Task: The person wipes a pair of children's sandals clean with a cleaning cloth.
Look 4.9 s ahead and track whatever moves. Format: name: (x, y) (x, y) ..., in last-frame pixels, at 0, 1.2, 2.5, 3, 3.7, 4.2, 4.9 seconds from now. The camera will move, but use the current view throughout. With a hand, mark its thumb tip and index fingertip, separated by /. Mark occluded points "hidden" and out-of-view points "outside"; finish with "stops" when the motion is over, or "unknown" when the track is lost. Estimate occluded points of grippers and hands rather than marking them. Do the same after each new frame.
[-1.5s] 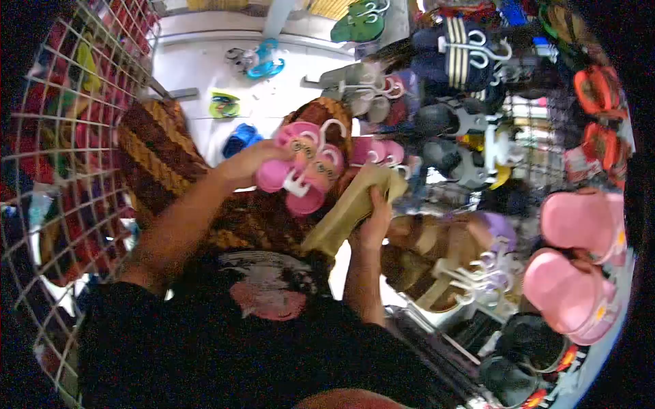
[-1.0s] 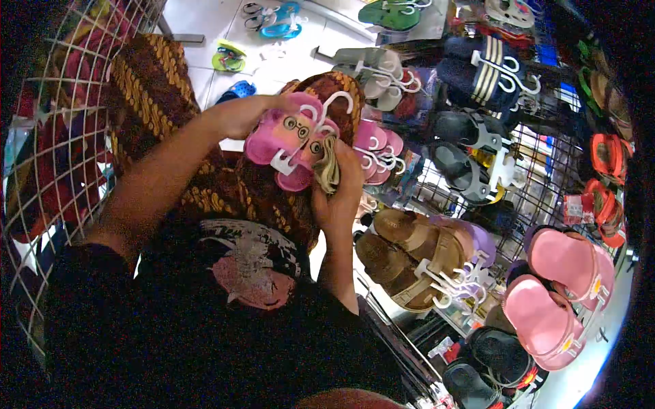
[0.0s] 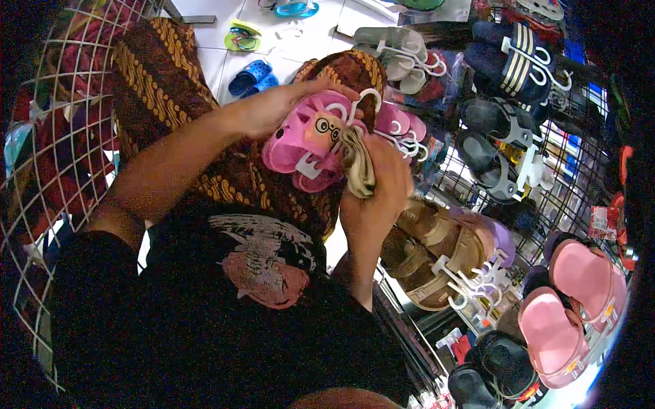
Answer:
pink child's sandal with white hanger: (300, 134) (301, 146) (308, 147) (293, 136) (288, 134) (283, 151) (278, 139)
pink child's sandal: (320, 171) (322, 177) (343, 156) (328, 160) (327, 161) (311, 184) (331, 148)
beige cleaning cloth: (357, 161) (350, 168) (306, 200) (365, 210) (368, 199) (347, 184) (352, 171)
left hand: (328, 81)/(357, 103) (319, 109)/(339, 104) (324, 99)/(341, 107) (321, 95)/(341, 97) (311, 108)/(339, 104) (322, 137)/(339, 132) (310, 128)/(327, 123)
right hand: (353, 162)/(366, 138) (348, 181)/(356, 138) (311, 232)/(317, 179) (353, 233)/(371, 202) (351, 201)/(363, 180) (351, 169)/(343, 159) (378, 149)/(364, 139)

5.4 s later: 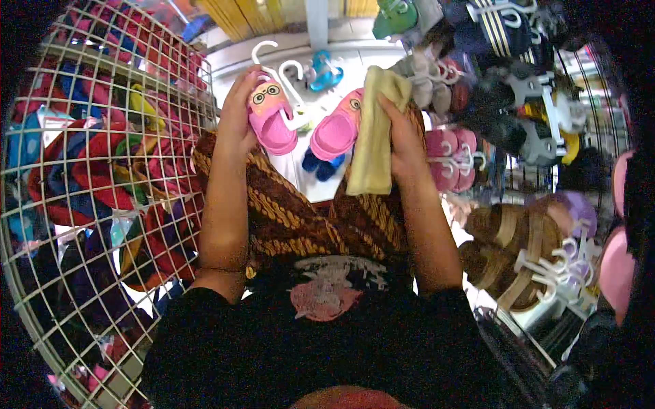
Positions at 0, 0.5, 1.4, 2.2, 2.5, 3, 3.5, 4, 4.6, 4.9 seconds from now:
pink child's sandal with white hanger: (270, 115) (282, 103) (300, 123) (309, 95) (310, 88) (303, 88) (306, 90) (309, 104) (303, 93) (312, 97)
pink child's sandal: (338, 127) (324, 90) (318, 106) (301, 73) (301, 67) (293, 66) (296, 68) (313, 77) (296, 66) (307, 69)
beige cleaning cloth: (377, 128) (346, 82) (338, 90) (341, 105) (342, 101) (345, 94) (343, 92) (345, 87) (352, 92) (347, 101)
left hand: (254, 75)/(263, 68) (284, 74)/(292, 74) (314, 78)/(323, 90) (303, 70)/(295, 68) (305, 67)/(296, 60) (278, 57)/(284, 56) (295, 63)/(293, 61) (313, 75)/(306, 71) (295, 62)/(291, 62) (307, 66)/(302, 65)
right hand: (380, 95)/(366, 100) (338, 62)/(329, 71) (327, 71)/(317, 83) (329, 92)/(333, 98) (329, 88)/(332, 94) (337, 79)/(341, 85) (331, 76)/(331, 86) (337, 65)/(330, 75) (344, 75)/(347, 83) (336, 84)/(346, 91)

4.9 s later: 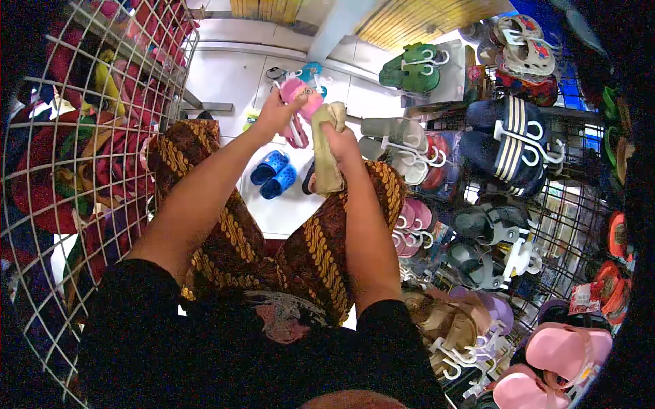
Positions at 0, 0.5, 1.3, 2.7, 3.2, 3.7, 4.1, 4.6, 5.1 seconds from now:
pink child's sandal with white hanger: (295, 132) (292, 128) (279, 151) (271, 166) (285, 139) (266, 113) (278, 98) (295, 97) (299, 98)
pink child's sandal: (303, 98) (304, 96) (296, 116) (288, 125) (293, 104) (270, 78) (279, 59) (293, 58) (297, 58)
beige cleaning cloth: (326, 145) (327, 147) (329, 132) (334, 135) (341, 130) (329, 89) (325, 83) (327, 81) (330, 76)
left hand: (306, 98)/(299, 89) (306, 96)/(299, 87) (295, 94)/(303, 101) (289, 94)/(302, 108) (278, 77)/(292, 86) (253, 55)/(271, 61) (268, 51)/(270, 63) (288, 56)/(284, 66) (292, 58)/(288, 66)
right hand: (325, 125)/(329, 131) (322, 129)/(332, 135) (327, 119)/(323, 118) (322, 121)/(320, 123) (340, 122)/(342, 119) (329, 101)/(334, 96) (319, 82)/(322, 86) (324, 81)/(331, 85) (328, 74)/(335, 81)

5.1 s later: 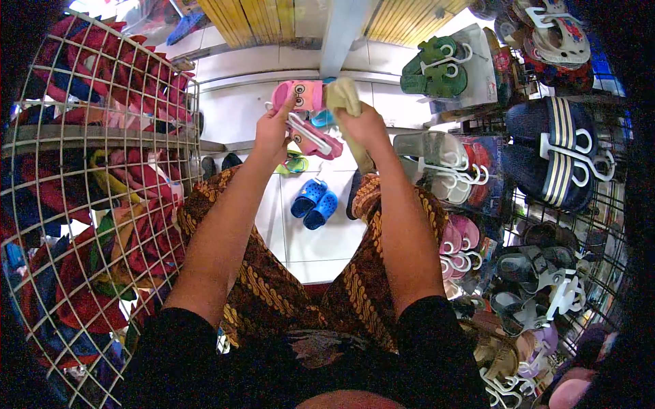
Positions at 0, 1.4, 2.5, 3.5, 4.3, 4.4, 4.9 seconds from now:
pink child's sandal with white hanger: (316, 142) (303, 148) (287, 162) (276, 173) (282, 175) stops
pink child's sandal: (301, 96) (295, 98) (307, 125) (309, 145) (315, 148) stops
beige cleaning cloth: (345, 105) (349, 116) (340, 133) (339, 117) (339, 118) (339, 117) (344, 120)
left hand: (295, 99)/(295, 107) (286, 95)/(289, 109) (300, 104)/(296, 119) (319, 144)/(305, 132) (326, 142)/(316, 134) stops
right hand: (342, 106)/(352, 108) (340, 116)/(354, 111) (331, 120)/(328, 122) (332, 128)/(346, 112) (334, 125)/(349, 115) (333, 124)/(349, 115) (340, 129)/(352, 119)

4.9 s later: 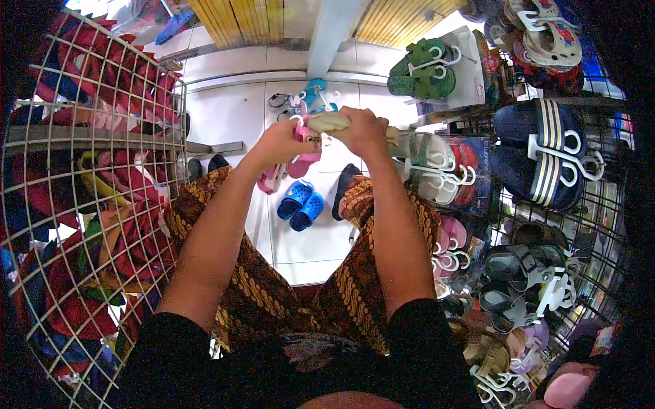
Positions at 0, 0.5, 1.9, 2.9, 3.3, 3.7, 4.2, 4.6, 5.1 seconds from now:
pink child's sandal with white hanger: (271, 177) (269, 173) (298, 170) (300, 179) (302, 175) (301, 173) (300, 174) (298, 178) (297, 179)
pink child's sandal: (305, 149) (301, 144) (297, 120) (303, 130) (298, 125) (297, 123) (298, 125) stops
left hand: (314, 147)/(304, 136) (310, 143)/(304, 132) (290, 96)/(309, 104) (290, 100)/(309, 105) (287, 97)/(304, 101) (288, 99)/(306, 105) (289, 97)/(307, 103) (292, 101)/(308, 108) (295, 102)/(309, 110)
right hand: (327, 131)/(339, 120) (326, 128)/(339, 118) (325, 102)/(332, 122) (328, 102)/(336, 120) (326, 104)/(329, 124) (325, 104)/(333, 121) (321, 109)/(320, 131) (327, 105)/(330, 126) (326, 106)/(331, 128)

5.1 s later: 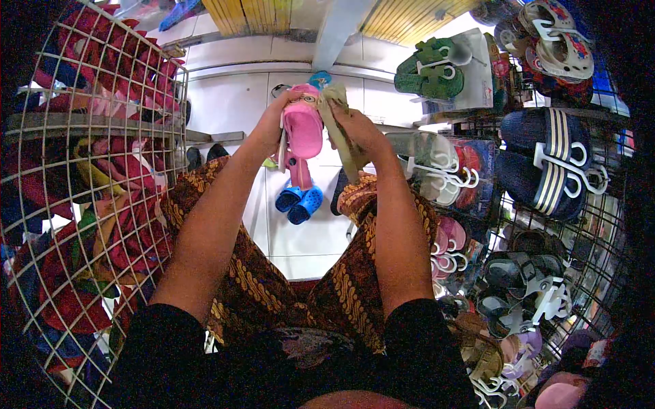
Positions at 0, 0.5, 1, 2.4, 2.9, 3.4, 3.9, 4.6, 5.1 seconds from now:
beige cleaning cloth: (338, 123) (343, 119) (343, 118) (345, 114) (337, 118) (340, 110) (346, 110) (339, 117) (345, 113)
right hand: (332, 99)/(336, 122) (334, 96)/(334, 124) (338, 93)/(338, 121) (326, 105)/(337, 121) (323, 111)/(334, 126) (325, 108)/(336, 107) (327, 106)/(335, 94) (321, 114)/(328, 103) (326, 108)/(335, 96)

